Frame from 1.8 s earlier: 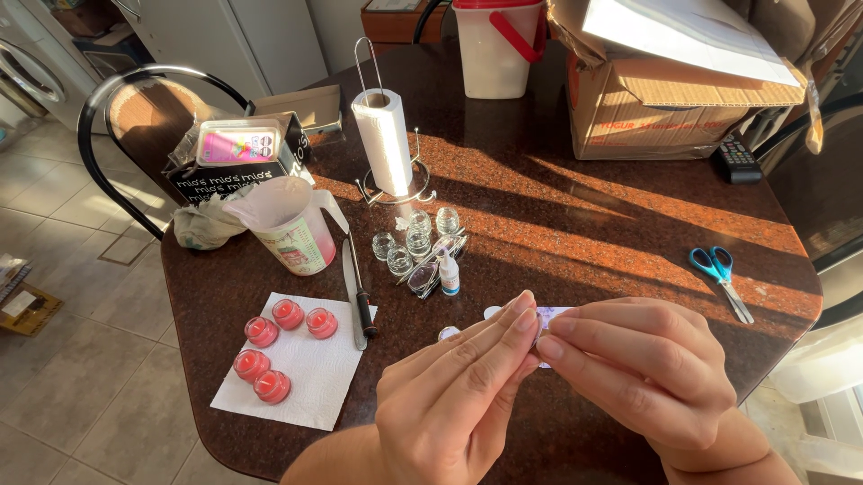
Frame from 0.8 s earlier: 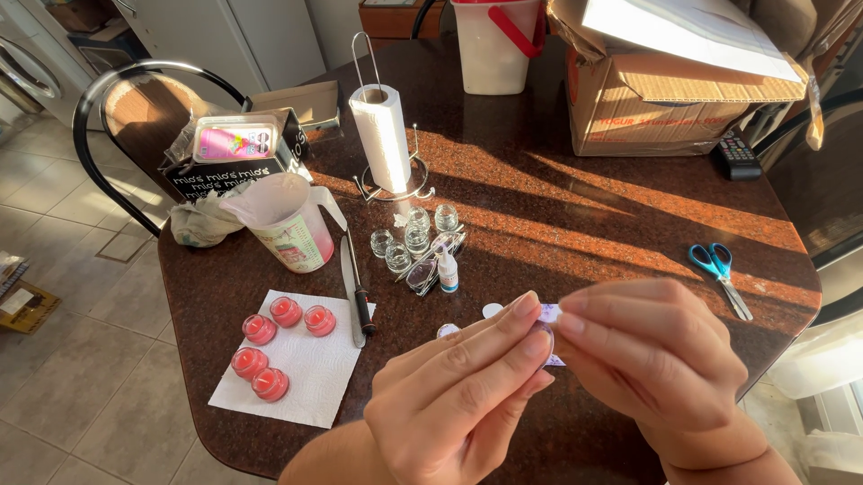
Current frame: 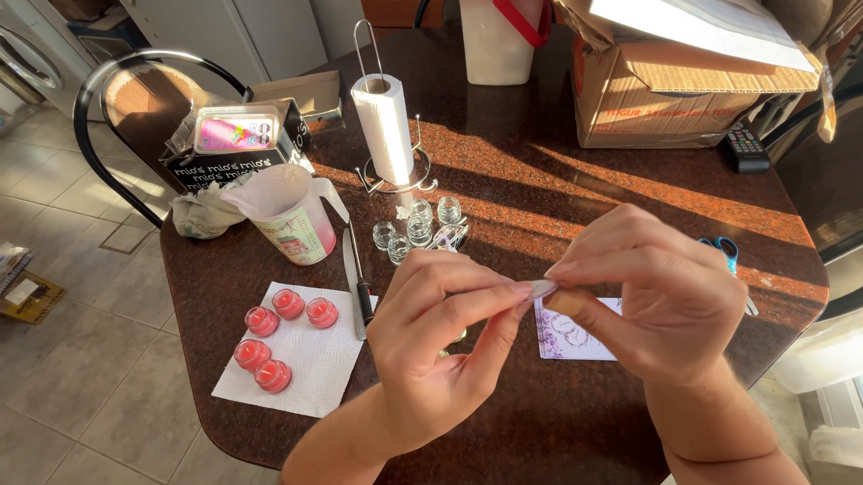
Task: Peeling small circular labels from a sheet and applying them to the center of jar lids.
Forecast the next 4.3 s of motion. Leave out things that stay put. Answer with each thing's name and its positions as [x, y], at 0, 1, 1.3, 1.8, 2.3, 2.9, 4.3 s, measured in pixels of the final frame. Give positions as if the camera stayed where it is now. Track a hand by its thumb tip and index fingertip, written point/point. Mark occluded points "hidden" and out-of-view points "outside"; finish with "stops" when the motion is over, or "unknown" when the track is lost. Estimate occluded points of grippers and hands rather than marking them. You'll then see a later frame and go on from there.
round purple floral label: [539, 288] [511, 256] [521, 221] [510, 213] [528, 249] [536, 266] [544, 287]
left hand: [521, 296]/[525, 291] [499, 275]/[508, 260] [507, 248]/[512, 234] [508, 248]/[505, 225] [517, 258]/[522, 225] [522, 288]/[526, 259] [531, 313]/[535, 280]
right hand: [547, 294]/[561, 276] [548, 253]/[544, 238] [577, 205]/[562, 190] [543, 217]/[541, 193] [542, 248]/[547, 240] [549, 278]/[543, 273] [555, 308]/[553, 294]

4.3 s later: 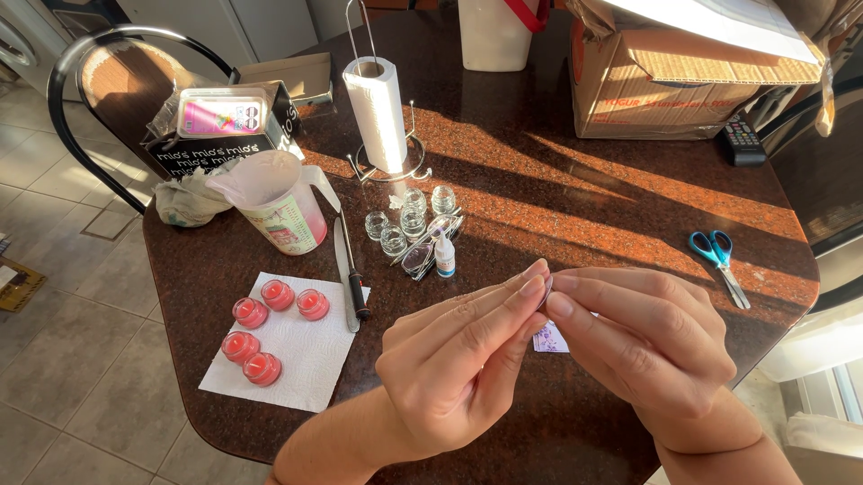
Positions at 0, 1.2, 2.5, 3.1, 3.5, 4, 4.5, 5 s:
round purple floral label: [546, 290] [549, 295] [552, 296] [556, 298] [557, 299] [557, 299] [526, 290] [517, 303]
left hand: [531, 317]/[537, 283] [534, 323]/[540, 290] [534, 326]/[540, 294] [529, 325]/[547, 297] [515, 332]/[548, 296] [522, 330]/[549, 294] [513, 302]/[514, 291] [483, 314]/[494, 300]
right hand: [556, 311]/[554, 297] [560, 319]/[559, 304] [564, 325]/[563, 308] [569, 314]/[573, 310] [571, 317]/[572, 311] [570, 315]/[569, 309] [571, 332]/[541, 309] [566, 336]/[541, 317]

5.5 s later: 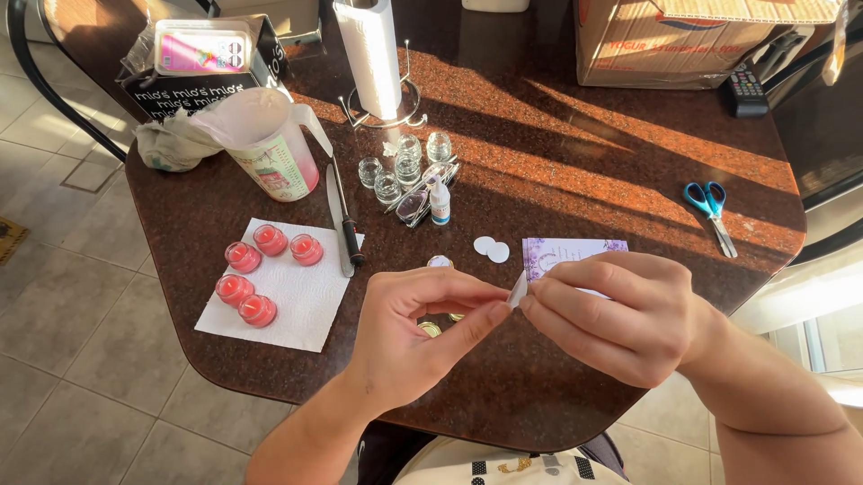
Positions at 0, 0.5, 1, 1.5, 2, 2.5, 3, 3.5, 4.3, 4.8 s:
round purple floral label: [518, 291] [511, 296] [505, 297] [460, 266] [463, 269] [483, 278] [490, 279] [513, 246] [520, 258] [603, 290]
white round label backing: hidden [519, 289] [517, 289] [539, 231] [491, 241] stops
gold jar lid: [427, 330] [427, 330] [427, 330] [427, 330] [427, 330] [427, 330] [427, 330] [427, 330] [432, 339] [494, 324]
left hand: [505, 309]/[510, 299] [497, 312]/[502, 305] [492, 317]/[496, 308] [444, 282]/[444, 279] [447, 281]/[448, 277] [461, 285]/[469, 285] [459, 282]/[471, 287] [433, 336]/[424, 297] [439, 353]/[432, 338] [516, 343]/[509, 308]
right hand: [552, 323]/[531, 305] [542, 320]/[529, 309] [539, 322]/[525, 311] [555, 245]/[554, 247] [507, 234]/[505, 222] [531, 263]/[532, 275] [518, 278]/[518, 284] [526, 255]/[531, 253] [535, 265]/[541, 269] [610, 293]/[602, 301]

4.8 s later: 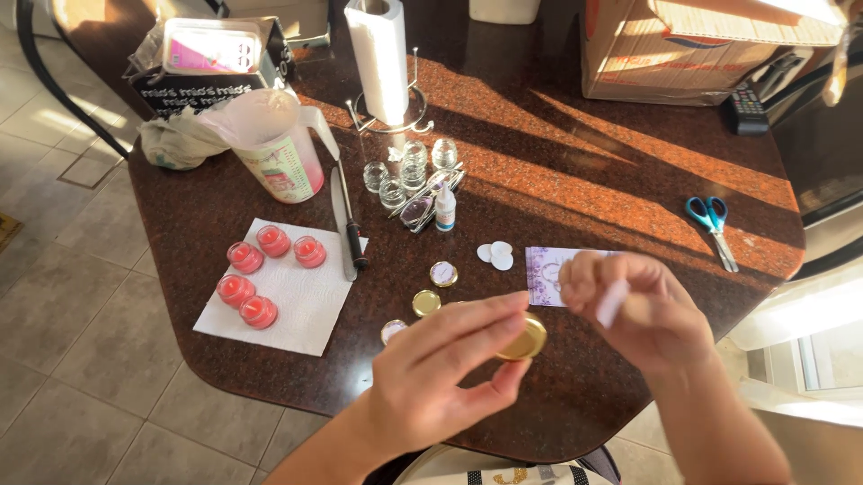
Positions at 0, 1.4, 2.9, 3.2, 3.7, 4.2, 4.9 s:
round purple floral label: [611, 303] [585, 396] [655, 438] [606, 319] [555, 269] [513, 284] [512, 284]
gold jar lid: [520, 337] [498, 292] [508, 324] [496, 275] [498, 276] [507, 275] [509, 278]
left hand: [524, 354]/[520, 319] [511, 298]/[522, 268] [518, 342]/[538, 303] [502, 285]/[509, 279] [480, 277]/[512, 266] [492, 278]/[498, 256] [520, 306]/[504, 268]
right hand: [618, 306]/[609, 313] [592, 390]/[584, 388] [650, 431]/[634, 419] [615, 325]/[605, 321] [571, 272]/[573, 272] [531, 285]/[535, 283] [529, 287]/[536, 285]

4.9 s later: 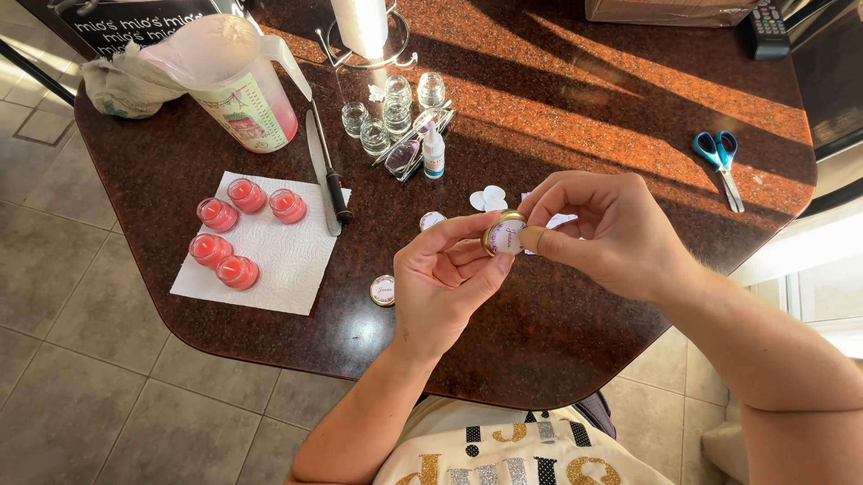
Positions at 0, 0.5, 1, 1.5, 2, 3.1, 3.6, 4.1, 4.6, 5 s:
round purple floral label: [507, 237] [505, 238] [498, 236] [498, 232] [499, 243] [505, 275] [511, 297] [532, 308] [537, 308] [528, 319]
gold jar lid: [506, 233] [504, 234] [498, 235] [498, 230] [499, 241] [507, 272] [511, 295] [531, 305] [538, 305] [528, 316]
left hand: [516, 261]/[498, 219] [516, 256]/[497, 223] [499, 245]/[486, 221] [465, 232]/[480, 211] [501, 249]/[484, 222] [516, 275]/[485, 212] [529, 298]/[497, 248] [540, 310]/[510, 257] [545, 309]/[517, 242] [541, 315]/[514, 261]
right hand: [526, 240]/[534, 238] [524, 241]/[533, 241] [528, 246]/[533, 213] [540, 234]/[519, 207] [496, 274]/[504, 212] [490, 296]/[512, 245] [500, 321]/[508, 263] [512, 310]/[541, 283] [519, 310]/[542, 277] [520, 340]/[524, 283]

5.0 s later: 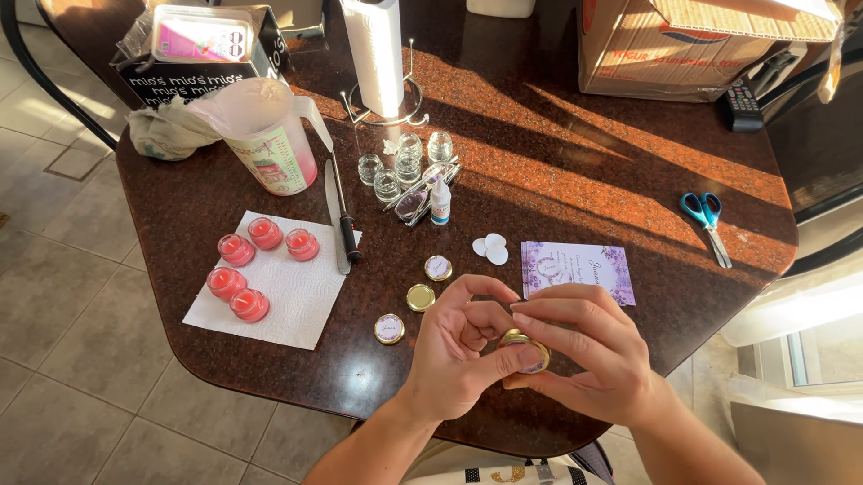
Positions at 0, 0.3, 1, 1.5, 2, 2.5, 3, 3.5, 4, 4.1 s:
round purple floral label: [525, 356] [540, 348] [535, 358] [536, 351] [535, 337] [541, 351] [538, 367] [532, 366] [531, 373] [534, 375]
gold jar lid: [525, 353] [540, 346] [535, 356] [536, 349] [535, 334] [541, 348] [537, 364] [532, 363] [531, 370] [534, 372]
left hand: [537, 353]/[512, 302] [537, 343]/[521, 288] [527, 341]/[525, 295] [529, 349]/[520, 295] [527, 345]/[512, 276] [530, 364]/[517, 276] [522, 383]/[518, 291] [520, 373]/[512, 288] [522, 390]/[510, 298] [521, 389]/[515, 294]
right hand: [516, 376]/[520, 321] [516, 356]/[553, 324] [508, 378]/[538, 327] [510, 361]/[544, 316] [515, 348]/[535, 306] [525, 365]/[538, 317] [516, 403]/[535, 332] [516, 388]/[526, 332] [515, 393]/[524, 327] [516, 395]/[523, 342]

